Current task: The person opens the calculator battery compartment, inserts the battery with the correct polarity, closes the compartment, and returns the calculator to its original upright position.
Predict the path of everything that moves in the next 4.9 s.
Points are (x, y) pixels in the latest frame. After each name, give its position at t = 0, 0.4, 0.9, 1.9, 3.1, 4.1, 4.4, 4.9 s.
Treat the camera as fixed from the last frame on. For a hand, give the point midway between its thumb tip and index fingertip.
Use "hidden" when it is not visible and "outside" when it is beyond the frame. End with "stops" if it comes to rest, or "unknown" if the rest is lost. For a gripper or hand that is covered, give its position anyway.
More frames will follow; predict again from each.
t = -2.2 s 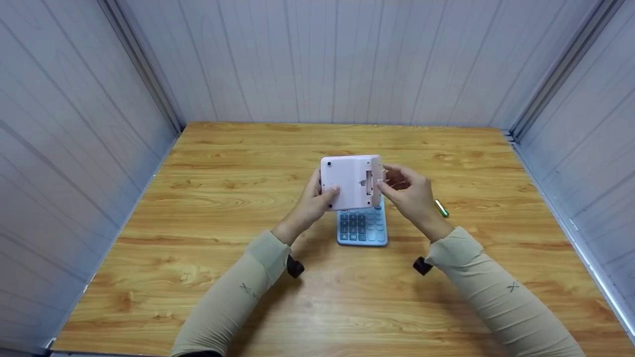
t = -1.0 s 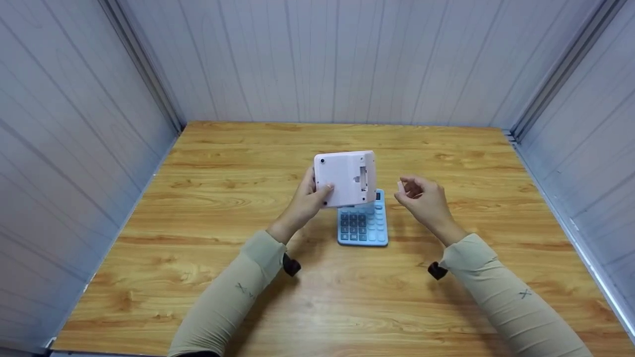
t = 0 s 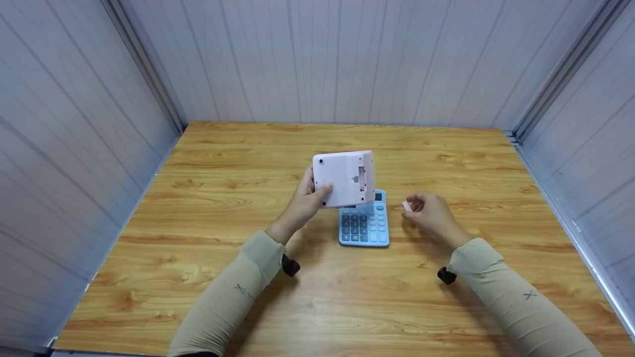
pink battery cover: (408, 207) (410, 213) (410, 217) (412, 220) stops
right hand: (401, 206) (403, 212) (404, 217) (407, 217) (435, 195) (438, 205) stops

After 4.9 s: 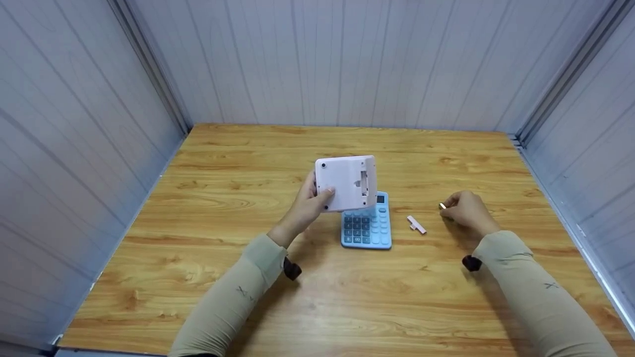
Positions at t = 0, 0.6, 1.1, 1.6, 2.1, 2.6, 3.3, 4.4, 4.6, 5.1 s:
green battery: (443, 207) (442, 196) (434, 188) (425, 185) (415, 184) (405, 184) (390, 182) (379, 180) stops
right hand: (439, 208) (438, 198) (431, 189) (421, 187) (411, 186) (400, 187) (384, 183) (374, 181) (374, 181) (374, 175)

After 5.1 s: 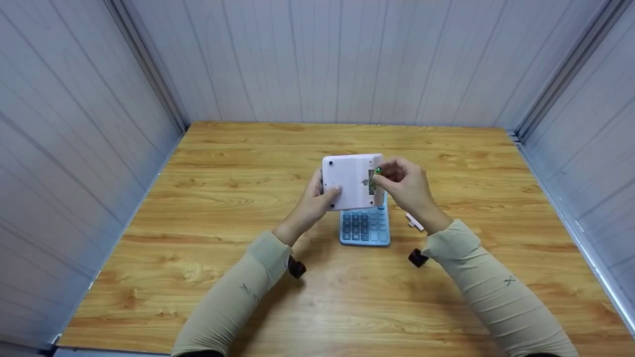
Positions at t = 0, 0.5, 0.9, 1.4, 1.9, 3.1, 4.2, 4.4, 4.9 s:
right hand: (373, 172) (372, 174) (372, 172) (374, 168) (375, 168) (375, 171) (401, 183) (402, 187) (405, 196)

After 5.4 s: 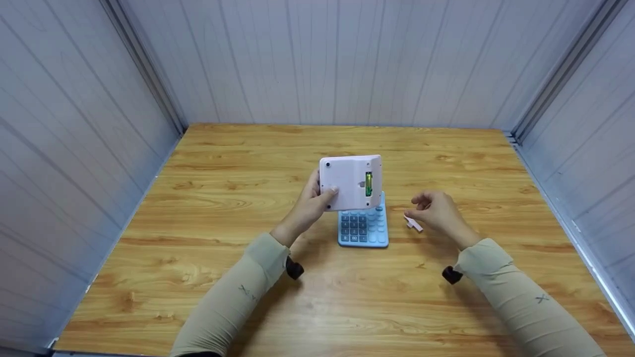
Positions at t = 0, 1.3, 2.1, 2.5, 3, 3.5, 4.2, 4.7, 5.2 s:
pink battery cover: (414, 223) (409, 219) (408, 219) (407, 211) (402, 199) (395, 194) (390, 188) (382, 185) (378, 184)
right hand: (406, 206) (404, 224) (406, 223) (402, 214) (395, 201) (390, 195) (383, 188) (376, 185) (372, 184)

